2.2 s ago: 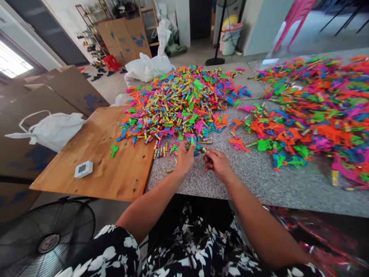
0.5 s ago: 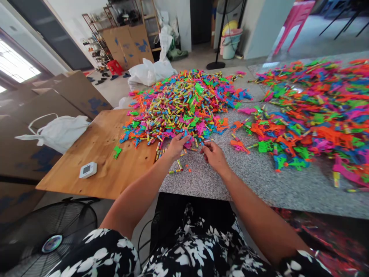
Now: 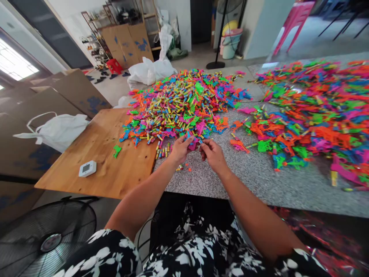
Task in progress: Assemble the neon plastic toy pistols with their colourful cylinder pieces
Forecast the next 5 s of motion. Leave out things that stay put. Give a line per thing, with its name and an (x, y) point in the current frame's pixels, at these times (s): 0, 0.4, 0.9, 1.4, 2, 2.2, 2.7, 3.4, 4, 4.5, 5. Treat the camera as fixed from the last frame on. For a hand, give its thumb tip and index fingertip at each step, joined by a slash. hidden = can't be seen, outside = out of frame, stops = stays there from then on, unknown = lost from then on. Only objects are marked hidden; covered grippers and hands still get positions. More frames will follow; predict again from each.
pink toy pistol: (194, 143) (195, 143) (197, 141) (221, 138) hidden hidden hidden hidden hidden hidden hidden
blue toy pistol: hidden hidden hidden hidden hidden hidden hidden hidden (171, 157) (179, 155) (187, 157)
left hand: (196, 136)/(194, 138) (198, 134)/(195, 137) (198, 134)/(196, 137) (203, 143)/(199, 143) (223, 133)/(226, 124) (227, 134)/(225, 124) (204, 157)/(207, 150) (184, 150)/(181, 150) (176, 150)/(173, 150) (185, 146)/(181, 148) (189, 147)/(187, 150)
right hand: (201, 143)/(202, 144) (204, 142)/(204, 142) (203, 143)/(204, 143) (232, 140)/(233, 141) (234, 135)/(235, 131) (253, 131)/(255, 129) (223, 147)/(220, 143) (194, 162)/(192, 162) (185, 158)/(189, 160) (190, 156)/(191, 152) (192, 161)/(192, 157)

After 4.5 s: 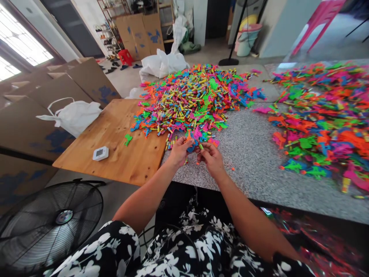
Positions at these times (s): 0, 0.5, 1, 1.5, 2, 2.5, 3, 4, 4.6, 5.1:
blue toy pistol: (192, 146) (199, 149) (275, 144) (275, 144) (275, 144) (275, 144) (275, 144) hidden hidden hidden
yellow cylinder piece: (201, 147) (204, 151) (264, 137) (264, 137) (264, 137) (264, 137) (264, 137) hidden hidden hidden
orange toy pistol: hidden hidden hidden (189, 140) (191, 143) (194, 145) (196, 146) (271, 140) stops
yellow cylinder piece: hidden hidden hidden hidden (204, 146) (206, 146) (207, 146) (259, 134) stops
left hand: (196, 139)/(191, 141) (199, 141)/(196, 143) (210, 148)/(207, 145) (193, 141)/(192, 138) (193, 140)/(190, 140) (197, 143)/(194, 141) (199, 145)/(196, 144) (203, 146)/(204, 142) (201, 132)/(193, 136) (205, 134)/(198, 135)
right hand: (200, 149)/(201, 146) (201, 155)/(201, 151) (231, 143)/(230, 144) (185, 160)/(185, 157) (201, 146)/(203, 146) (202, 147)/(204, 148) (204, 147)/(206, 149) (218, 142)/(214, 137) (212, 137)/(215, 140) (211, 140)/(212, 141)

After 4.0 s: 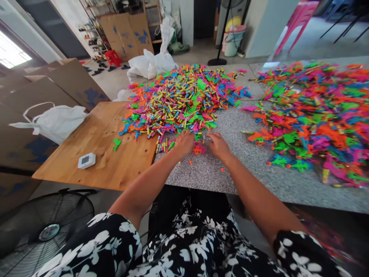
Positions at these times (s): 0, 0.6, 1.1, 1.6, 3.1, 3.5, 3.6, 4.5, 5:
pink toy pistol: hidden (186, 141) (191, 142) (191, 143) (248, 124) stops
green toy pistol: hidden hidden hidden hidden (180, 139) (186, 145) (185, 146) (198, 155) (263, 154)
left hand: (195, 146)/(195, 142) (191, 133)/(184, 137) (194, 134)/(188, 136) (192, 135)/(189, 136) (181, 140)/(178, 143) (188, 149)/(188, 151) (188, 150)/(188, 153) (192, 149)/(191, 154) (195, 151)/(190, 147)
right hand: (208, 141)/(205, 137) (202, 137)/(205, 140) (200, 140)/(202, 142) (195, 148)/(194, 149) (190, 137)/(191, 138) (193, 141)/(190, 141) (193, 143)/(190, 142) (207, 150)/(205, 146) (201, 151)/(198, 152)

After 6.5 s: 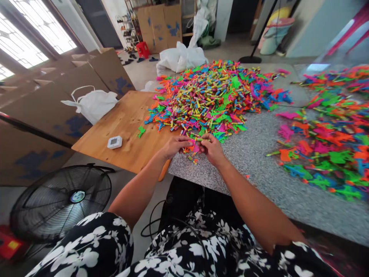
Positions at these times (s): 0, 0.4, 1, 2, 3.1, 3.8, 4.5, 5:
pink toy pistol: (194, 147) (195, 148) (198, 149) (203, 156) hidden hidden hidden hidden
yellow cylinder piece: (201, 139) (203, 142) (205, 144) (209, 153) hidden hidden hidden hidden
green toy pistol: hidden hidden hidden hidden hidden (190, 136) (182, 143) (188, 141)
yellow cylinder piece: hidden hidden hidden hidden hidden hidden (194, 152) (204, 141)
left hand: (193, 144)/(194, 142) (195, 146)/(196, 144) (197, 146)/(197, 145) (204, 152)/(203, 151) (203, 134)/(195, 134) (194, 129)/(191, 133) (187, 136)/(184, 138) (193, 141)/(190, 142)
right hand: (200, 141)/(202, 139) (200, 144)/(203, 142) (203, 146)/(204, 144) (208, 158)/(209, 155) (201, 147)/(206, 148) (197, 152)/(195, 150) (191, 163)/(191, 162) (203, 144)/(204, 142)

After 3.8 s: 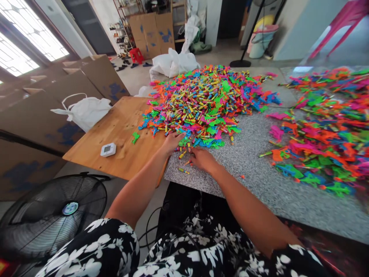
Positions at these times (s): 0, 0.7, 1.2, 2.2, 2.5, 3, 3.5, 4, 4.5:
green toy pistol: (183, 142) (175, 149) (181, 147) (185, 148) (189, 149) (197, 151) (283, 151) stops
yellow cylinder piece: hidden (190, 156) (198, 145) (197, 148) (197, 148) (201, 153) (266, 154) stops
blue toy pistol: hidden hidden hidden hidden hidden hidden (210, 143) (202, 143) (204, 150)
yellow cylinder piece: hidden hidden hidden hidden hidden hidden (232, 139) (224, 138) (213, 147)
left hand: (188, 134)/(186, 137) (181, 141)/(179, 142) (187, 146)/(184, 147) (191, 139)/(191, 141) (195, 140)/(195, 143) (200, 144)/(200, 150) (211, 148)/(208, 139) (203, 145)/(202, 144) (205, 153)/(208, 152)
right hand: (193, 156)/(190, 154) (187, 168)/(187, 166) (197, 149)/(198, 146) (198, 150)/(197, 148) (198, 151)/(197, 147) (200, 154)/(199, 155) (232, 144)/(230, 143) (221, 138)/(221, 139) (212, 147)/(211, 146)

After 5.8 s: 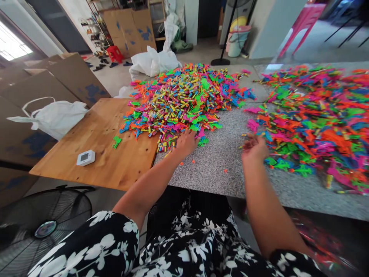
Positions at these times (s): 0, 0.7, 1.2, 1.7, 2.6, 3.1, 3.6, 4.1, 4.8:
pink toy pistol: hidden (173, 129) (167, 137) (174, 135) (182, 136) (182, 137) (186, 140) (280, 123) hidden
green toy pistol: (203, 142) (203, 142) (203, 142) (203, 142) (203, 142) (203, 142) (203, 142) (196, 152) (190, 148)
left hand: (199, 139)/(197, 135) (178, 136)/(174, 136) (177, 141)/(172, 143) (185, 140)/(179, 143) (188, 142)/(184, 146) (186, 142)/(182, 147) (187, 146)/(185, 149) (198, 157)/(191, 152) (190, 147)/(189, 147)
right hand: (254, 134)/(245, 135) (199, 140)/(196, 140) (188, 141)/(188, 140) (192, 140)/(191, 139) (193, 138)/(193, 138) (192, 138)/(194, 140) (193, 137)/(195, 141) (254, 131)/(247, 134) (195, 137)/(198, 139)

